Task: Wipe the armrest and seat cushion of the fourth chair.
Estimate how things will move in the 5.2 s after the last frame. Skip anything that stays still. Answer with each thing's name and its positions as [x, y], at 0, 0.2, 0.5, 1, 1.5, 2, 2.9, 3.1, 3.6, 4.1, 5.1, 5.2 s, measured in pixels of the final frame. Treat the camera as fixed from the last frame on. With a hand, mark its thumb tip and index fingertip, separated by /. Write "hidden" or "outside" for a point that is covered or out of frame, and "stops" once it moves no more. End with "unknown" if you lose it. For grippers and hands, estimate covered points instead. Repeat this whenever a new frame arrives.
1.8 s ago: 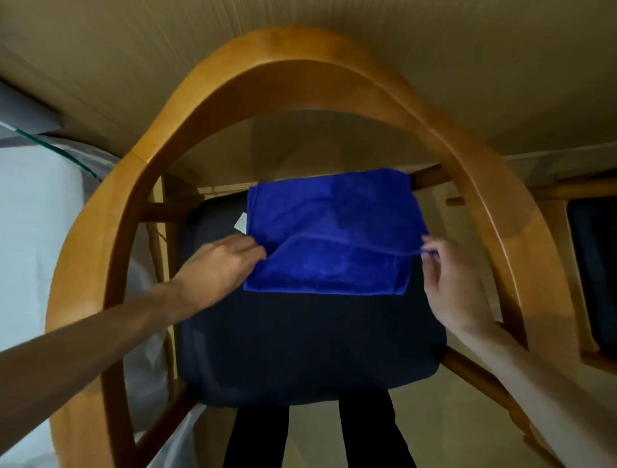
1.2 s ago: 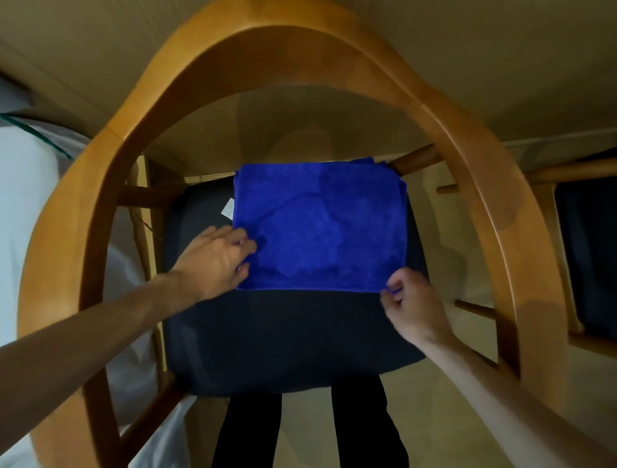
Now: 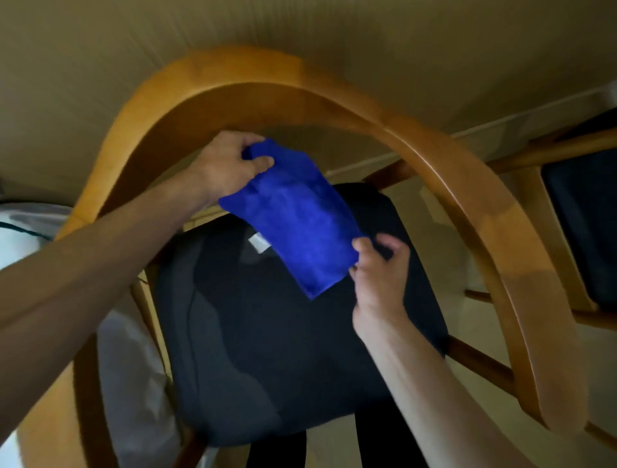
blue towel: [294, 214] [309, 207] [300, 282] [306, 263] [307, 278] [269, 197] [243, 212] [245, 236] [240, 320] [200, 294] [224, 358] [233, 373]
left hand: [274, 157]/[275, 145] [254, 209]/[262, 175] [240, 329]/[246, 303] [256, 241]/[258, 221] [287, 288]/[283, 253] [230, 213]/[242, 202] [212, 226]/[225, 201] [217, 251]/[231, 219] [211, 342]/[221, 301] [183, 318]/[177, 280] [214, 378]/[200, 348] [220, 395]/[208, 359]
right hand: [356, 238]/[370, 236] [365, 226]/[369, 211] [349, 333]/[343, 306] [358, 256]/[368, 254] [328, 302]/[331, 265] [297, 211]/[279, 186] [275, 214]/[250, 189] [280, 246]/[251, 223] [277, 313]/[245, 306] [241, 285]/[203, 276] [265, 341]/[225, 341] [269, 346]/[234, 353]

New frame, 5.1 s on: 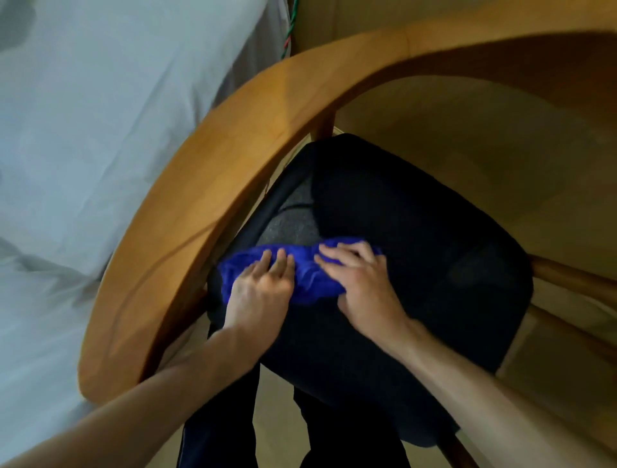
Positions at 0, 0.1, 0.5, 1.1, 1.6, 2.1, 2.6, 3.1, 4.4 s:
blue towel: [303, 272] [300, 291] [325, 156] [338, 188] [345, 319] [489, 242] [512, 286] [442, 346] [537, 291]
left hand: [282, 278]/[291, 243] [276, 297]/[288, 259] [291, 165]/[300, 150] [294, 203]/[313, 167] [279, 339]/[321, 315] [461, 231]/[501, 230] [475, 259]/[511, 259] [419, 326]/[444, 334] [521, 262]/[548, 266]
right hand: [348, 295]/[315, 260] [349, 303]/[313, 277] [359, 158]/[339, 126] [384, 197]/[362, 158] [384, 335]/[362, 298] [510, 289]/[519, 249] [530, 337]/[544, 293] [450, 393]/[457, 357] [554, 323]/[568, 300]

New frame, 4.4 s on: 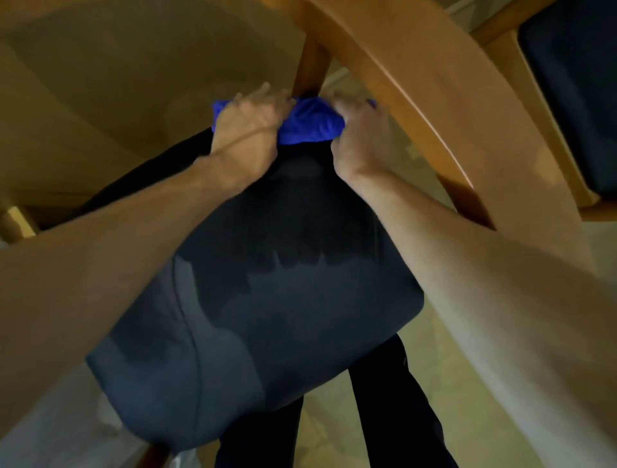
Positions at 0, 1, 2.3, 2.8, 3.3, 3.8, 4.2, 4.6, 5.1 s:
blue towel: [305, 122] [354, 247] [239, 328] [309, 303] [216, 377] [248, 326] [122, 426] [197, 439] [170, 454]
left hand: [258, 126]/[284, 95] [316, 248]/[354, 230] [119, 423]/[100, 381] [204, 418]/[189, 381] outside/[183, 435] outside/[160, 458] outside/[169, 462] outside/[168, 453] outside/[177, 464]
right hand: [345, 123]/[332, 92] [385, 303]/[381, 249] [248, 342]/[241, 303] [340, 307]/[315, 270] [243, 391]/[213, 360] [274, 329]/[241, 301] [135, 431]/[88, 427] [220, 426]/[166, 438] [189, 453]/[154, 466]

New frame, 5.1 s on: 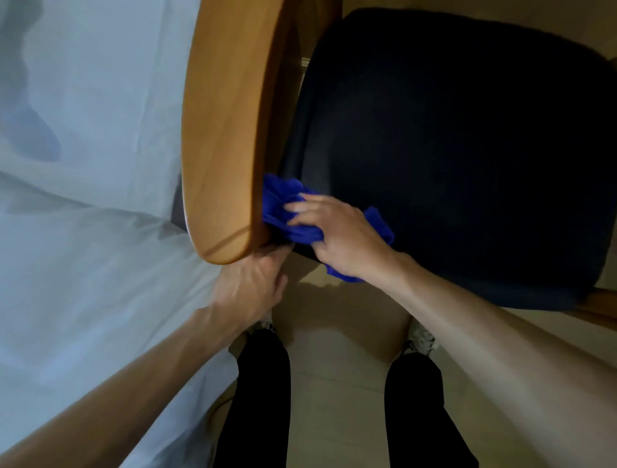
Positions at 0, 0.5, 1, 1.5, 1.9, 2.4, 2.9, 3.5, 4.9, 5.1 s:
blue towel: [307, 228] [292, 183] [324, 258] [347, 231] [291, 225] [390, 252] [396, 242] [393, 246] [565, 284] outside
left hand: [281, 274]/[290, 245] [287, 275]/[290, 252] [319, 293]/[296, 254] [336, 264]/[312, 228] [308, 286]/[282, 245] [418, 288]/[391, 269] [409, 288]/[382, 255] [390, 285]/[382, 269] [538, 314]/[546, 292] [568, 242]/[605, 219]
right hand: [318, 240]/[290, 226] [295, 189]/[274, 158] [365, 271]/[327, 264] [372, 238]/[349, 197] [290, 215]/[263, 213] [398, 248]/[380, 252] [411, 229]/[382, 224] [405, 244]/[384, 243] [575, 287]/[570, 278] outside

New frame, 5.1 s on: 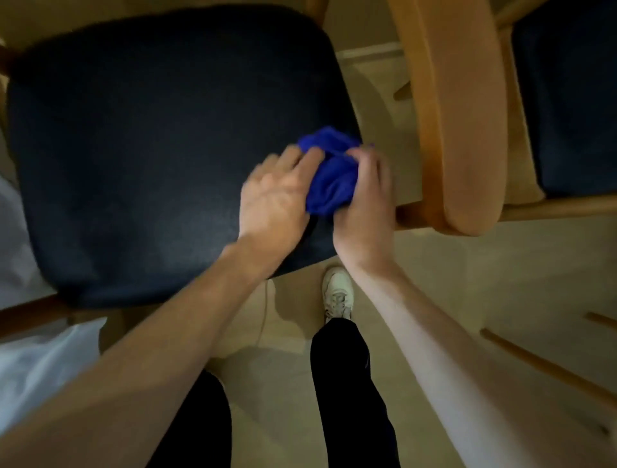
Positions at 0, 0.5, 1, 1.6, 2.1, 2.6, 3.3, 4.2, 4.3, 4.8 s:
blue towel: [331, 174] [316, 221] [349, 217] [321, 193] [306, 193] [337, 125] [276, 6] [47, 74] [49, 120] [309, 97]
left hand: [297, 195]/[310, 163] [280, 239]/[301, 229] [332, 210]/[359, 194] [284, 192]/[304, 167] [275, 183]/[299, 166] [348, 90]/[349, 102] [261, 21]/outside [19, 88]/[23, 70] [31, 143]/[24, 106] [307, 101]/[317, 73]
right hand: [345, 194]/[345, 157] [324, 245]/[327, 218] [347, 254]/[365, 221] [332, 227]/[346, 179] [308, 216]/[323, 170] [328, 137]/[367, 119] [296, 38]/outside [69, 89]/[41, 56] [73, 127]/[36, 99] [334, 123]/[327, 91]

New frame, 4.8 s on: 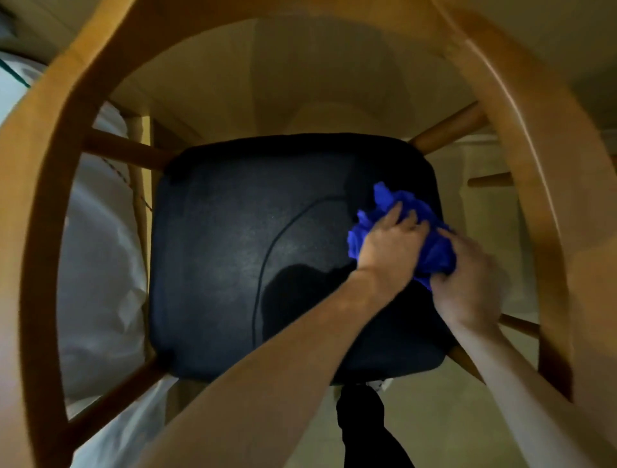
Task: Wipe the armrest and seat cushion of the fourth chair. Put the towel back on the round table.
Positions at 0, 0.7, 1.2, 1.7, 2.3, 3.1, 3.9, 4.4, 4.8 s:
blue towel: [415, 234] [191, 289] [356, 319] [363, 411] hidden hidden hidden hidden hidden
left hand: [413, 241]/[424, 213] [185, 308]/[186, 270] [329, 336]/[333, 295] [255, 406]/[266, 335] unknown
right hand: [435, 266]/[434, 234] [209, 302]/[189, 272] [375, 337]/[359, 295] outside/[409, 333] unknown

